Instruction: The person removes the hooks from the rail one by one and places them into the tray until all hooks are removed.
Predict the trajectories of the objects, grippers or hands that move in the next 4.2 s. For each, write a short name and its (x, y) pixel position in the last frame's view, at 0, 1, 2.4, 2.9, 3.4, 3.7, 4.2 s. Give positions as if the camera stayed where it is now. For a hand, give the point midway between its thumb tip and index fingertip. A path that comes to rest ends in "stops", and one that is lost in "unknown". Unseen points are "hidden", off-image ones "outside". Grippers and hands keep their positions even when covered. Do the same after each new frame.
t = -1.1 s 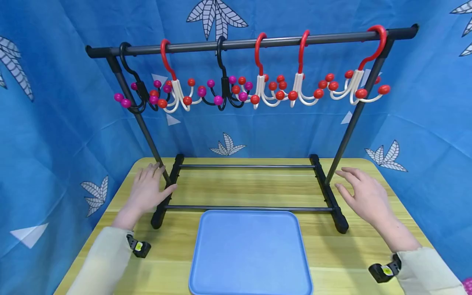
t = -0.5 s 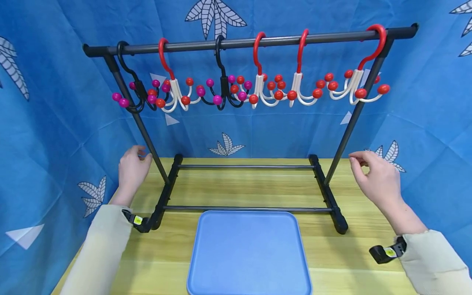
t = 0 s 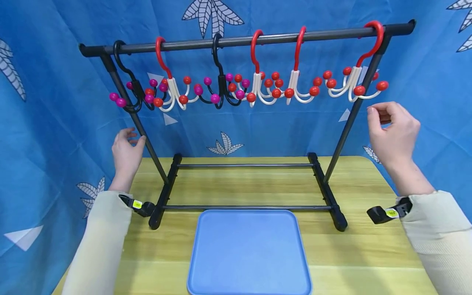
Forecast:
white multi-prong hanger with red hook: (355, 77) (354, 77) (362, 68) (362, 110) (335, 156) (321, 173) (299, 200)
left hand: (142, 131) (138, 120) stops
right hand: (370, 108) (376, 43) (375, 25) (371, 80) (338, 138) (324, 161) (302, 191)

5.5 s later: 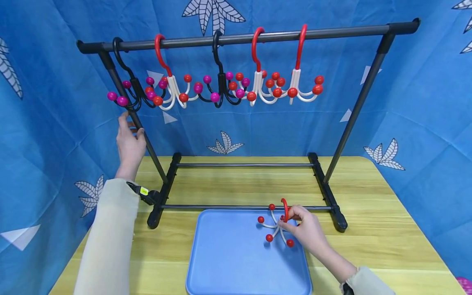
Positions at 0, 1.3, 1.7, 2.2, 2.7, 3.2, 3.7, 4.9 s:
white multi-prong hanger with red hook: (295, 78) (295, 78) (295, 78) (294, 77) (303, 72) (319, 68) (322, 92) (280, 175)
right hand: (284, 222) (310, 106) (310, 60) (300, 51) (306, 43) (327, 35) (330, 63) (279, 156)

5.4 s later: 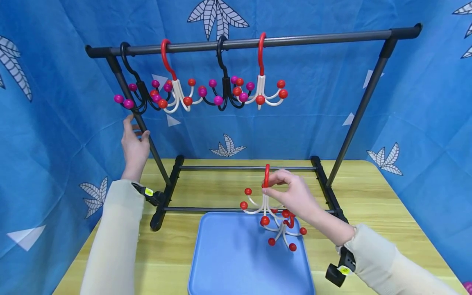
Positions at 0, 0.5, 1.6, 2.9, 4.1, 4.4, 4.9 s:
white multi-prong hanger with red hook: (265, 200) (258, 216) (252, 222) (253, 226) stops
right hand: (264, 187) (256, 207) (253, 214) (255, 221) (270, 129) (266, 94) (262, 65)

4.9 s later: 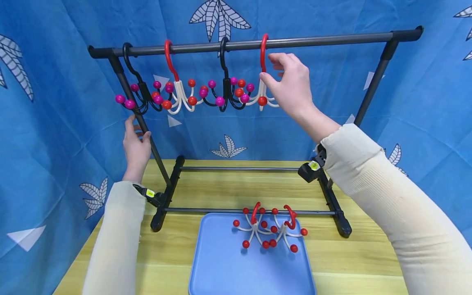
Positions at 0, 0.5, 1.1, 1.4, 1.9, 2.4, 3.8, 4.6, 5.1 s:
white multi-prong hanger with red hook: (263, 84) (262, 84) (271, 75) (274, 76) (275, 99) (260, 135) (223, 213) (223, 227) (224, 228)
right hand: (264, 67) (258, 64) (265, 50) (269, 51) (270, 77) (254, 120) (222, 203) (220, 223) (229, 213)

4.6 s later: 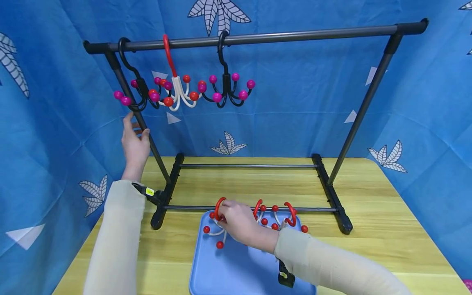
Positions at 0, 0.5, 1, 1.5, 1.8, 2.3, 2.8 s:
left hand: (143, 120) (143, 120) (139, 119) (116, 103) (109, 83) (133, 64) (183, 56)
right hand: (221, 221) (230, 211) (274, 165) (331, 131) (356, 115) (360, 109) (361, 109)

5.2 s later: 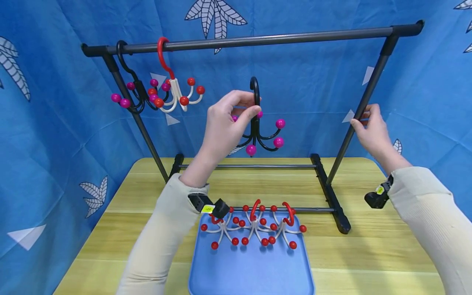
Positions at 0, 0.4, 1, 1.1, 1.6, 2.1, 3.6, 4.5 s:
black multi-prong hanger with pink balls: (255, 124) (265, 155) (280, 199) (283, 206) (290, 234) (292, 245) (288, 257) (288, 257)
left hand: (261, 105) (273, 140) (288, 186) (290, 194) (301, 223) (301, 235) (282, 241) (215, 133)

